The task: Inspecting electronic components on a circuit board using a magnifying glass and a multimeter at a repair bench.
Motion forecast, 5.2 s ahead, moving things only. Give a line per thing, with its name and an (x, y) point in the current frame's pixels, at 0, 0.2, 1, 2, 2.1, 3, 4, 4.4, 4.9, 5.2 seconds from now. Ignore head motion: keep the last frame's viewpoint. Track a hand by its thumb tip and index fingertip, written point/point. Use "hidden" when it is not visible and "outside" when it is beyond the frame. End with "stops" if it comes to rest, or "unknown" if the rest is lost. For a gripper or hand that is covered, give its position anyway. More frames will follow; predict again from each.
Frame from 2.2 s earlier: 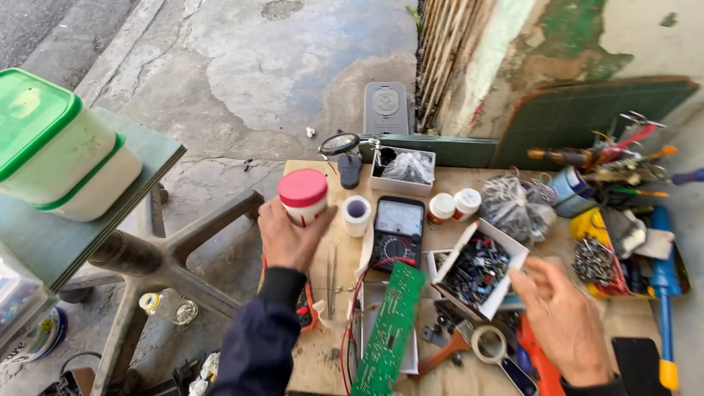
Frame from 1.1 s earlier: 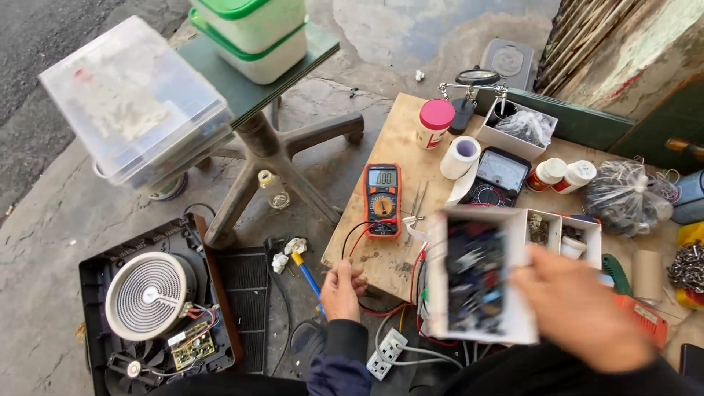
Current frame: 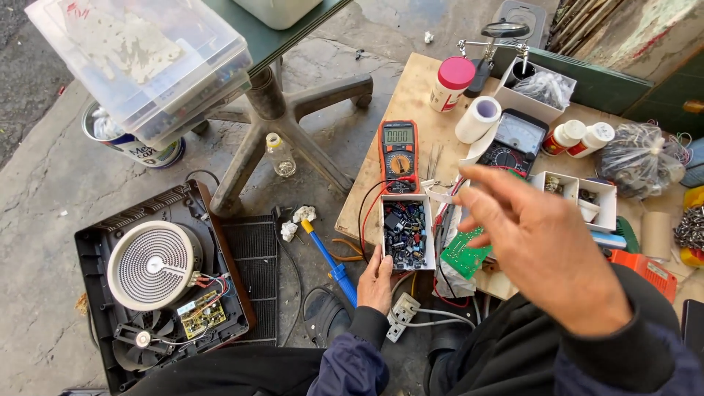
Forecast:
left hand: (387, 259)/(378, 245) (385, 255)/(381, 240) (419, 235)/(412, 211) (410, 238)/(411, 228) (406, 239)/(409, 236) (402, 250)/(398, 258) (400, 242)/(397, 229) (408, 240)/(393, 238) (408, 233)/(398, 235) (404, 229)/(396, 231)
right hand: (463, 200)/(457, 172) (453, 129)/(448, 105) (480, 128)/(477, 102) (412, 273)/(406, 283) (414, 270)/(403, 274) (427, 263)/(413, 262) (423, 259)/(413, 259) stops

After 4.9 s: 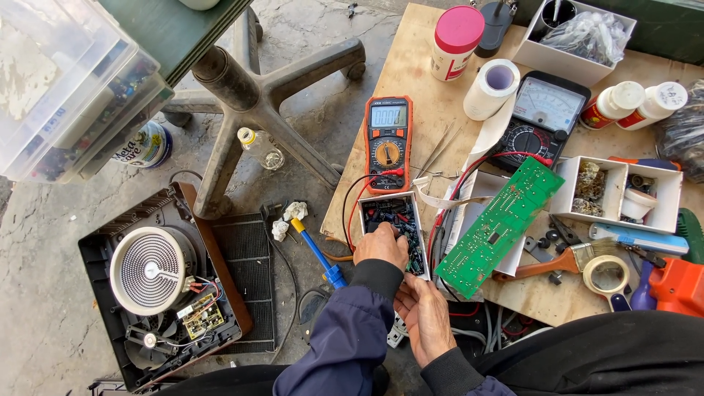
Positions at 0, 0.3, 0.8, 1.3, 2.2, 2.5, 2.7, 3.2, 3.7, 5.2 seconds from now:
tiny black electronic component: hidden hidden hidden hidden hidden (463, 301) (449, 316) (402, 314) (410, 308) (415, 292)
left hand: (403, 237)/(393, 237) (400, 231)/(392, 232) (400, 226)/(390, 228) (435, 262)/(434, 278) (509, 285)/(508, 271) (459, 304)/(465, 280) (429, 316)/(433, 287) (391, 328)/(379, 287) (404, 325)/(402, 301) (408, 296)/(417, 285)
right hand: (416, 275)/(403, 270) (414, 276)/(403, 269) (411, 277)/(407, 275) (408, 297)/(390, 307) (422, 332)/(417, 333) (437, 341)/(419, 329) (470, 325)/(455, 319) (410, 318)/(405, 318) (423, 305)/(419, 304) (605, 313)/(625, 301)

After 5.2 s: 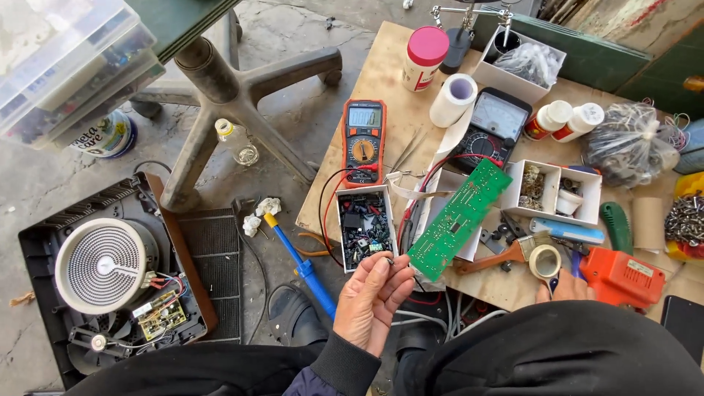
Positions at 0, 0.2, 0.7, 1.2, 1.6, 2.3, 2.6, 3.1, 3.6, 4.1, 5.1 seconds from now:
blue-handled magnifying glass: (547, 266) (554, 264) (506, 283) (367, 294) (372, 289) (369, 292) (370, 292) (379, 289) (522, 192) (507, 176) (525, 182)
tiny black electronic component: (389, 261) (394, 258) (385, 253) (365, 259) (369, 258) (371, 255) (370, 258) hidden hidden hidden hidden
left hand: (384, 263)/(391, 255) (387, 263)/(394, 256) (377, 260)/(383, 251) (352, 264)/(371, 261) (363, 269)/(368, 258) (363, 266)/(371, 256) (363, 266)/(371, 256) (373, 268)/(369, 254) (359, 233)/(358, 221) (390, 237)/(386, 225) (382, 218)/(380, 218)
right hand: (545, 291)/(560, 280) (552, 285)/(563, 279) (510, 285)/(483, 326) (382, 300)/(362, 305) (388, 296)/(368, 305) (385, 299)/(369, 302) (385, 300)/(368, 304) (392, 299)/(378, 290) (541, 212)/(513, 228) (523, 196)/(491, 208) (542, 200)/(518, 215)

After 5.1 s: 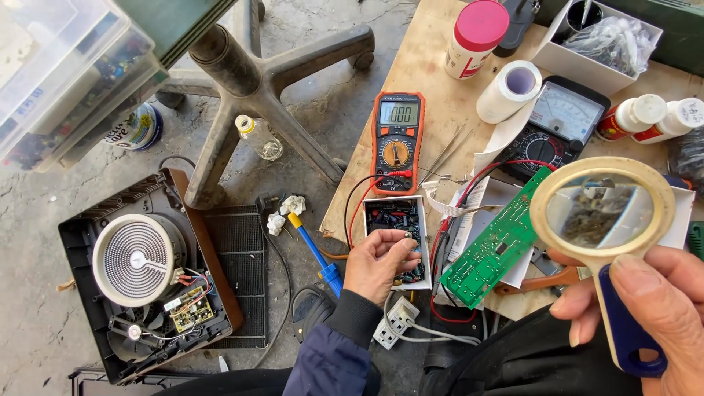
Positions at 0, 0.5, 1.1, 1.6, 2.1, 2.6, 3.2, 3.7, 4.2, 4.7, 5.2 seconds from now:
blue-handled magnifying glass: (606, 244) (562, 270) (379, 329) (386, 328) (389, 324) (388, 326) stops
tiny black electronic component: (408, 235) (387, 258) (383, 272) (379, 284) (380, 287) (382, 285) (379, 287) (377, 289) (379, 286) (376, 287) (382, 285)
left hand: (410, 242)/(407, 239) (379, 258)/(392, 254) (369, 289)/(384, 279) (374, 294)/(382, 277) (376, 295)/(381, 279) (377, 293)/(381, 275) (381, 292)/(377, 270) (378, 292)/(371, 270) (379, 288)/(371, 272) (377, 288)/(369, 271) (383, 291)/(371, 267)
right hand: (626, 263)/(586, 271) (582, 297)/(541, 283) (394, 343)/(371, 342) (398, 343)/(378, 335) (402, 340)/(382, 330) (399, 341)/(380, 332) (395, 347)/(379, 335) (393, 349)/(379, 340) (392, 348)/(379, 332) (389, 348)/(374, 337) (391, 346)/(377, 338)

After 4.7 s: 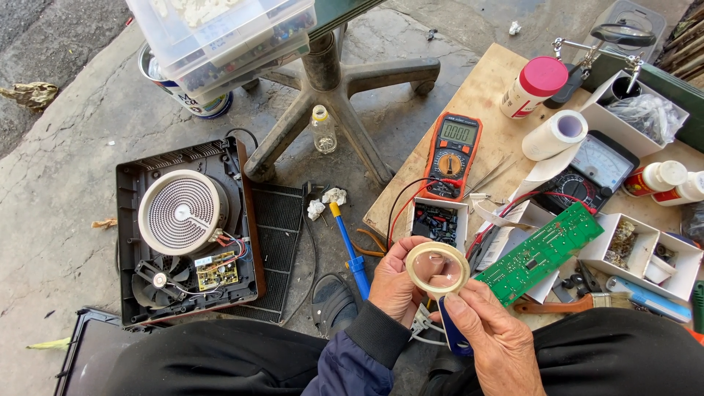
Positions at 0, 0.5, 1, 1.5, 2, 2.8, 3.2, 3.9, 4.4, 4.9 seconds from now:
blue-handled magnifying glass: (441, 288) (443, 287) (443, 287) (443, 287) (515, 267) (615, 156) (598, 150) (606, 152) (600, 156) (605, 158)
left hand: (439, 257)/(428, 246) (442, 261)/(429, 243) (441, 258)/(429, 245) (443, 261)/(429, 246) (414, 241)/(402, 236) (435, 267)/(438, 270) (428, 260)/(429, 262) (436, 241)/(439, 221) (445, 261)/(440, 260) (445, 261)/(438, 260)
right hand: (448, 303)/(432, 295) (449, 302)/(434, 297) (450, 301)/(432, 300) (450, 303)/(436, 296) (519, 282)/(500, 268) (628, 169)/(596, 177) (610, 168)/(596, 157) (618, 166)/(588, 171) (615, 170)/(580, 179) (620, 173)/(590, 180)

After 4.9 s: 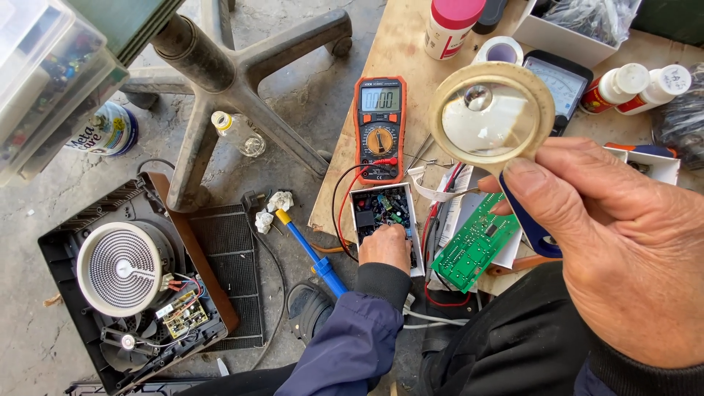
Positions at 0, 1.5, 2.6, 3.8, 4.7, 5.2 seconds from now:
blue-handled magnifying glass: (498, 144) (497, 151) (489, 160) (411, 272) (410, 279) (411, 278)
left hand: (406, 244)/(398, 244) (378, 230)/(382, 221) (393, 244)/(396, 253) (372, 262)/(384, 258) stops
right hand: (518, 163)/(489, 175) (510, 172)/(492, 165) (505, 176)/(483, 186) (424, 285)/(405, 288) (423, 288)/(400, 275) (423, 288)/(400, 275)

